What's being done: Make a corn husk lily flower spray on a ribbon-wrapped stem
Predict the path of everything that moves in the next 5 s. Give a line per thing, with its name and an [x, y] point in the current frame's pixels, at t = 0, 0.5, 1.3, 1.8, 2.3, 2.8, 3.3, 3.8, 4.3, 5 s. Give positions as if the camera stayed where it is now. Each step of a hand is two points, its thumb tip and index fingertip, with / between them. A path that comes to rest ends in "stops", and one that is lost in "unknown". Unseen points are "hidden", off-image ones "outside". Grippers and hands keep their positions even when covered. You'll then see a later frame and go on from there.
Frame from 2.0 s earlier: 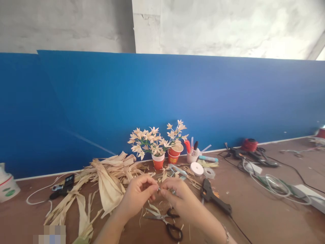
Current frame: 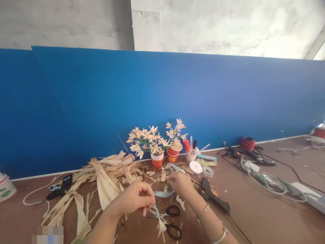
corn husk lily spray on wire stem: [157, 214] [158, 226] [163, 205] [165, 197] [162, 196] [160, 190] [157, 184] [157, 183] [159, 195] [158, 208]
light blue ribbon: [162, 194] [165, 196] [168, 194] [166, 195] [161, 195] [160, 195] [158, 193] [157, 189] [156, 183] [156, 193]
small corn husk lily: [181, 202] [181, 202] [181, 191] [172, 186] [173, 192] hidden hidden hidden hidden hidden
left hand: [158, 202]/[153, 205] [161, 220]/[157, 222] [161, 195]/[157, 199] [162, 187]/[157, 191] [160, 186]/[155, 191] [161, 185]/[156, 190] [159, 181]/[155, 186] [158, 182]/[156, 185] [157, 188]/[155, 193] [156, 201]/[153, 203]
right hand: [172, 180]/[169, 184] [175, 179]/[170, 180] [172, 170]/[169, 167] [171, 182]/[170, 183] [172, 186]/[170, 190] [162, 188]/[161, 189] [162, 188]/[158, 188] [161, 183]/[158, 189] [158, 193]/[157, 196] [156, 207]/[158, 209]

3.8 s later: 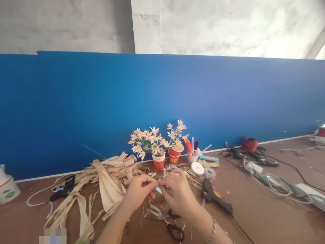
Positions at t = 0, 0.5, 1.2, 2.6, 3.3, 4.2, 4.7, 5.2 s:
corn husk lily spray on wire stem: [159, 184] [161, 196] [160, 209] [154, 214] [161, 220] [156, 210] [154, 218] [152, 212]
light blue ribbon: [159, 190] [158, 184] [158, 194] [153, 209] [164, 201] [157, 230] [152, 240] [152, 238]
left hand: [160, 183]/[158, 186] [159, 189]/[157, 194] [158, 202]/[155, 205] [157, 214]/[152, 215] [157, 221]/[153, 222] [152, 210]/[150, 196] [154, 216]/[149, 213] [153, 213]/[153, 209]
right hand: [163, 185]/[160, 190] [160, 194]/[159, 198] [158, 208]/[160, 211] [160, 206]/[158, 211] [175, 193]/[171, 196] [166, 206]/[162, 209] [160, 210]/[156, 214] [157, 212]/[157, 218]

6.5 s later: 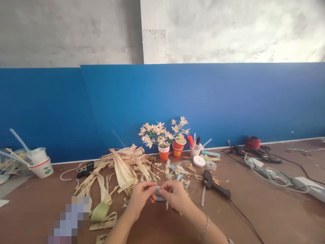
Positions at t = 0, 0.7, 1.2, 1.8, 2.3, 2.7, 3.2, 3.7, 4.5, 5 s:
corn husk lily spray on wire stem: [158, 188] [157, 189] [158, 189] [163, 198] [160, 195] [164, 197] [160, 191] [162, 193] [157, 190] [155, 186]
light blue ribbon: [160, 197] [159, 197] [161, 198] [161, 196] [159, 197] [172, 196] [163, 198] [164, 198] [161, 198] [156, 197]
small corn husk lily: hidden hidden hidden [168, 170] [168, 170] [168, 170] [166, 167] [175, 165] hidden hidden
left hand: [159, 186]/[158, 186] [158, 185]/[157, 190] [158, 186]/[158, 187] [161, 189]/[158, 194] [160, 190]/[159, 192] [160, 188]/[158, 193] [156, 184]/[154, 189] [157, 186]/[155, 191] [158, 186]/[156, 190] [155, 183]/[152, 188]
right hand: [160, 191]/[161, 195] [161, 191]/[161, 195] [158, 190]/[160, 196] [162, 197]/[161, 203] [159, 196]/[160, 203] [171, 177]/[167, 179] [171, 168]/[168, 169] [176, 165]/[169, 167] [162, 189]/[156, 190] [159, 189]/[154, 187]

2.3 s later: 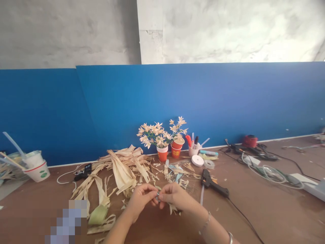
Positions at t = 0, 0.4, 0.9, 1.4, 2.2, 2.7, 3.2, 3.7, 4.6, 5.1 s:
corn husk lily spray on wire stem: [159, 196] [163, 198] [159, 192] [160, 193] [156, 191] [154, 187] [154, 186] [155, 190] [158, 193] [155, 190]
light blue ribbon: [158, 197] [171, 197] [162, 198] [163, 199] [160, 198] [155, 198] [156, 198] stops
small corn husk lily: [167, 170] [167, 170] [164, 167] [173, 165] hidden hidden hidden hidden hidden hidden
left hand: [159, 191]/[157, 192] [159, 189]/[157, 194] [154, 185]/[153, 190] [156, 187]/[154, 192] [156, 186]/[155, 191] [153, 184]/[151, 189] [154, 184]/[153, 185] [154, 186]/[153, 188] stops
right hand: [158, 197]/[159, 204] [169, 178]/[166, 179] [169, 168]/[167, 169] [174, 165]/[168, 167] [161, 190]/[155, 191] [158, 190]/[153, 187] [157, 186]/[153, 188] [155, 192]/[154, 191] [158, 194]/[157, 196] [155, 190]/[157, 193]

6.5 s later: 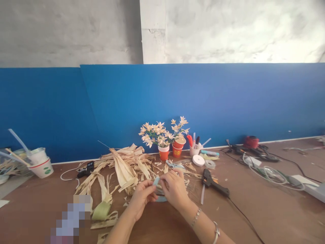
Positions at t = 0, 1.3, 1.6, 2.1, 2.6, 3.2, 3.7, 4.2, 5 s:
light blue ribbon: [159, 197] [160, 196] [158, 195] [154, 191] [155, 195] stops
right hand: [164, 179]/[161, 182] [158, 189]/[158, 190] [161, 193]/[158, 193] [155, 192]/[154, 187] [158, 186]/[157, 191] [158, 194]/[156, 196] [158, 189]/[156, 190] stops

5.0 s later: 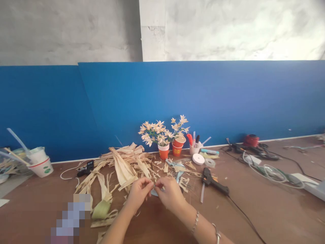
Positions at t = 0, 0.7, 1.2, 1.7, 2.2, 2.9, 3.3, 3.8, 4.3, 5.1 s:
corn husk lily spray on wire stem: [154, 185] [155, 184] [159, 193] [156, 188] [160, 195] [160, 193] [159, 192] [160, 192] [159, 192] [157, 190]
light blue ribbon: [154, 193] [156, 194] [155, 192] [156, 192] [156, 192] [173, 193] [173, 192] [173, 192] [169, 195] [158, 194]
small corn husk lily: hidden hidden hidden hidden hidden hidden [175, 163] [178, 159] [165, 180] [159, 185]
right hand: [158, 188]/[156, 190] [159, 184]/[157, 187] [156, 190]/[157, 193] [158, 189]/[158, 191] [157, 192]/[158, 197] [170, 169]/[169, 172] [175, 164]/[174, 166] [172, 162]/[171, 162] [165, 175]/[161, 172] [157, 188]/[154, 183]

